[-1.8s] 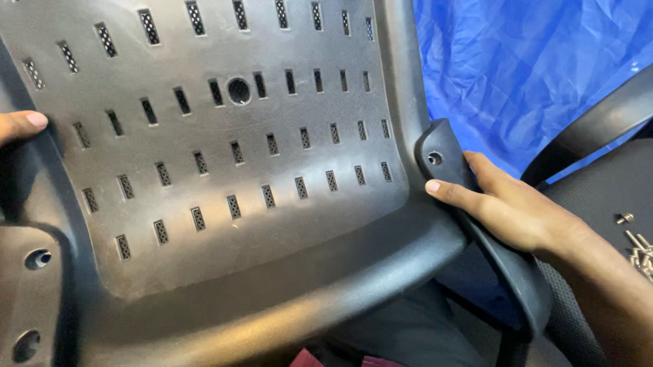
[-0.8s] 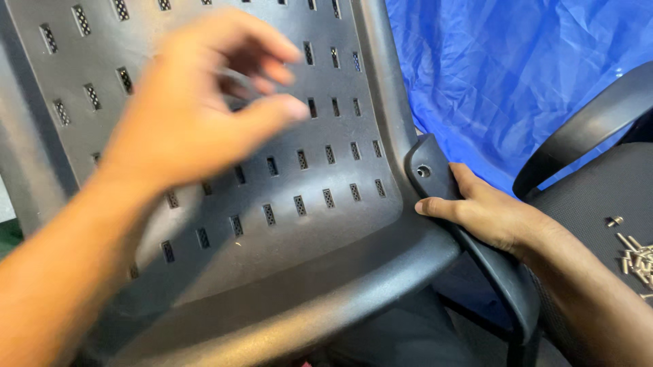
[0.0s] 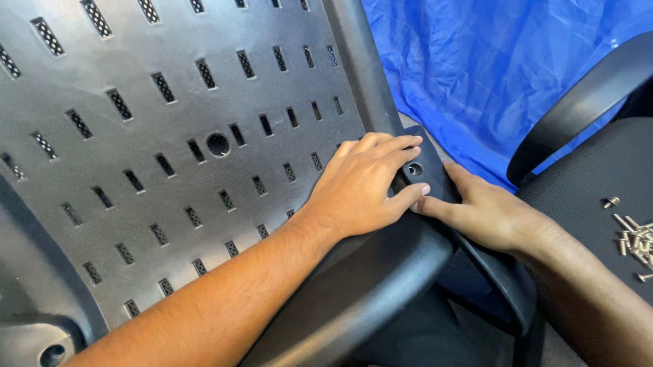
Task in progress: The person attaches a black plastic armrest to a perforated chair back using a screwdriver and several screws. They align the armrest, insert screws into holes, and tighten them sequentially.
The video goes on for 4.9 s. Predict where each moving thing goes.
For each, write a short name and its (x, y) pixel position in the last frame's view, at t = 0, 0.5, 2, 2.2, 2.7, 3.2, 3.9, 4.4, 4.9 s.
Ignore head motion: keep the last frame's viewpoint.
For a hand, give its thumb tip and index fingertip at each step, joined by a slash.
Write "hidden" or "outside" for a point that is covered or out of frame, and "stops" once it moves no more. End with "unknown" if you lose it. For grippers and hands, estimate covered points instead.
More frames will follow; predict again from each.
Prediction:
perforated black chair back: (217, 145) (215, 139) (217, 138) (216, 138) (223, 136) (235, 136) (233, 140) stops
black plastic armrest: (474, 247) (467, 224) (474, 230) (472, 232) (480, 225) (484, 233) (496, 231) stops
left hand: (422, 194)/(415, 148) (423, 188)/(409, 148) (455, 262)/(472, 192) (454, 257)/(474, 189) (451, 249)/(468, 189) (453, 250)/(459, 195) (456, 249)/(463, 170) (455, 245)/(461, 164) (456, 244)/(456, 175)
right hand: (413, 203)/(436, 158) (428, 229)/(443, 182) (440, 225)/(440, 191) (438, 224)/(436, 190) (492, 215)/(488, 192) (651, 258)/outside (611, 242)/(622, 232) outside (646, 241)/(652, 239)

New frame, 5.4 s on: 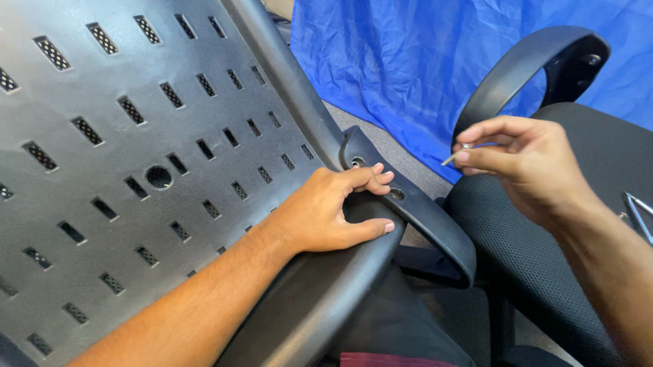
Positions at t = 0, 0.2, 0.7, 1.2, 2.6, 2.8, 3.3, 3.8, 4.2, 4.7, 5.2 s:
silver screw: (456, 154) (396, 148) (380, 146) (372, 145) (357, 153) (355, 158) (351, 158) (351, 159) (358, 161) stops
left hand: (387, 229)/(378, 192) (385, 225)/(375, 192) (378, 212)/(357, 159) (378, 211)/(330, 135) (379, 212)/(344, 155) (379, 212)/(345, 156) (378, 212)/(345, 156) (378, 211)/(345, 156) (374, 206)/(344, 158) (361, 195)/(303, 121) (340, 185)/(295, 101)
right hand: (464, 158)/(463, 139) (407, 151)/(401, 134) (387, 138)/(383, 132) (377, 139)/(372, 131) (359, 157)/(358, 146) (361, 158)/(356, 150) (357, 157)/(359, 155) (358, 157)/(354, 150) (386, 191)/(383, 157) (384, 211)/(382, 158) (378, 213)/(378, 162)

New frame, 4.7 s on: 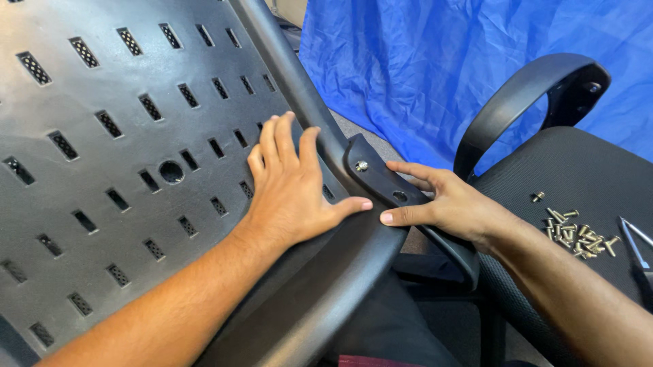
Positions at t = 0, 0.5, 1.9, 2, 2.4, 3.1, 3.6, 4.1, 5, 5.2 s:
perforated black chair back: (171, 171) (167, 174) (166, 157) (164, 159) (169, 179) (175, 177) (171, 173) (171, 170) (179, 172) (182, 172)
black plastic armrest: (428, 220) (429, 224) (446, 237) (443, 238) (434, 243) (434, 242) (428, 243) (433, 243) (440, 239) (441, 240)
black-handled screwdriver: (643, 267) (643, 267) (643, 267) (643, 267) (643, 267) (643, 267) (643, 267) (641, 286) (541, 131) (521, 102)
left hand: (363, 205)/(309, 129) (343, 193)/(302, 109) (404, 199)/(459, 135) (409, 204)/(464, 141) (402, 233)/(454, 156) (415, 234)/(448, 152) (433, 237)/(452, 187) (438, 243)/(441, 236) (433, 282)/(447, 236) (432, 277)/(447, 234)
right hand: (386, 221)/(385, 168) (380, 223)/(381, 171) (384, 221)/(401, 176) (387, 224)/(403, 188) (394, 247)/(401, 201) (401, 253)/(406, 205) (408, 263)/(415, 219) (616, 303)/outside (578, 140)/(609, 115) (562, 92)/(608, 55)

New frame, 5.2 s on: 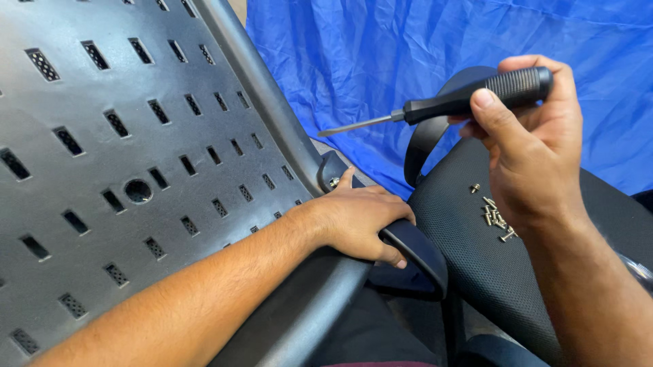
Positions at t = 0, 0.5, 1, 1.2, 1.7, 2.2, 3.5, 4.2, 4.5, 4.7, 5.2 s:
perforated black chair back: (138, 191) (137, 191) (131, 190) (134, 189) (130, 190) (128, 188) (129, 178) (125, 168) stops
black plastic armrest: (401, 234) (398, 233) (400, 231) (400, 229) (398, 228) (398, 227) (393, 229) (388, 231) stops
black-handled screwdriver: (451, 104) (447, 79) (434, 83) (422, 80) (399, 108) (390, 111) (389, 114) (379, 122) (387, 128) stops
left hand: (397, 269)/(406, 229) (392, 267)/(405, 225) (382, 253)/(405, 222) (379, 246)/(405, 221) (378, 244)/(404, 220) (375, 245)/(403, 220) (373, 244)/(400, 220) (370, 250)/(398, 223) stops
right hand: (481, 95)/(509, 66) (456, 68)/(523, 2) (445, 82)/(500, 18) (428, 82)/(479, 20) (403, 103)/(440, 45) (391, 114)/(429, 46) (389, 104)/(426, 38) (388, 105)/(389, 35) (376, 98)/(382, 37) (398, 100)/(392, 36) (395, 104)/(397, 37)

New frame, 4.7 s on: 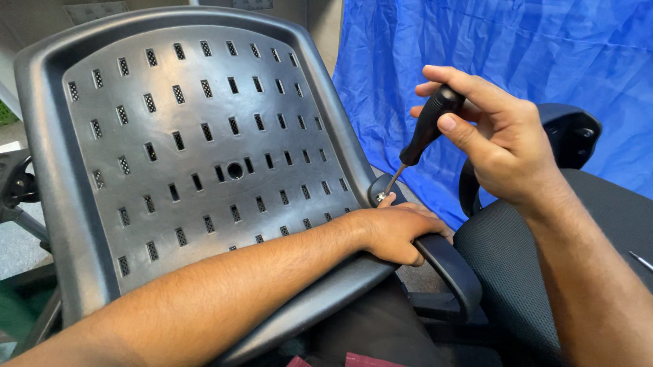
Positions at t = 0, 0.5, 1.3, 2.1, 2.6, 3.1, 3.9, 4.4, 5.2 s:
right hand: (440, 123)/(436, 76) (437, 127)/(438, 77) (423, 133)/(434, 89) (428, 125)/(424, 76) (433, 116)/(439, 77) (434, 113)/(442, 83) (420, 133)/(424, 82) (426, 127)/(429, 74) (421, 118)/(424, 81)

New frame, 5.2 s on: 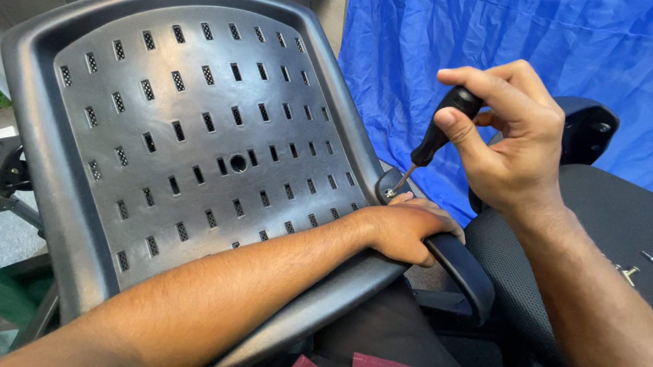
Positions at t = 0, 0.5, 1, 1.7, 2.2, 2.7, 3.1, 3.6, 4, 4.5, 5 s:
perforated black chair back: (238, 163) (239, 162) (238, 161) (238, 163) (239, 162) (239, 161) (240, 161) (238, 159) (239, 158) (241, 150) (233, 156)
silver screw: (390, 193) (392, 193) (392, 191) (390, 192) (390, 193) (390, 192) (391, 193) (400, 196) (408, 214) (417, 220) (406, 218)
black-handled screwdriver: (434, 139) (437, 139) (438, 139) (436, 134) (436, 141) (435, 139) (425, 137) (436, 133) (448, 143) (458, 142) (450, 141)
left hand: (427, 265)/(460, 245) (426, 265)/(459, 245) (425, 264)/(461, 242) (425, 264)/(459, 243) (426, 263)/(460, 242) (426, 263)/(460, 242) (426, 263)/(459, 245) (415, 276)/(457, 241) (391, 279)/(444, 225) (389, 272)/(412, 218) (390, 274)/(413, 219)
right hand: (440, 111)/(446, 71) (437, 122)/(450, 72) (432, 121)/(445, 75) (452, 109)/(451, 64) (437, 114)/(453, 78) (432, 122)/(448, 74) (420, 137)/(434, 71) (449, 128)/(449, 56) (458, 111)/(472, 60) (463, 94)/(482, 55) (451, 118)/(481, 62)

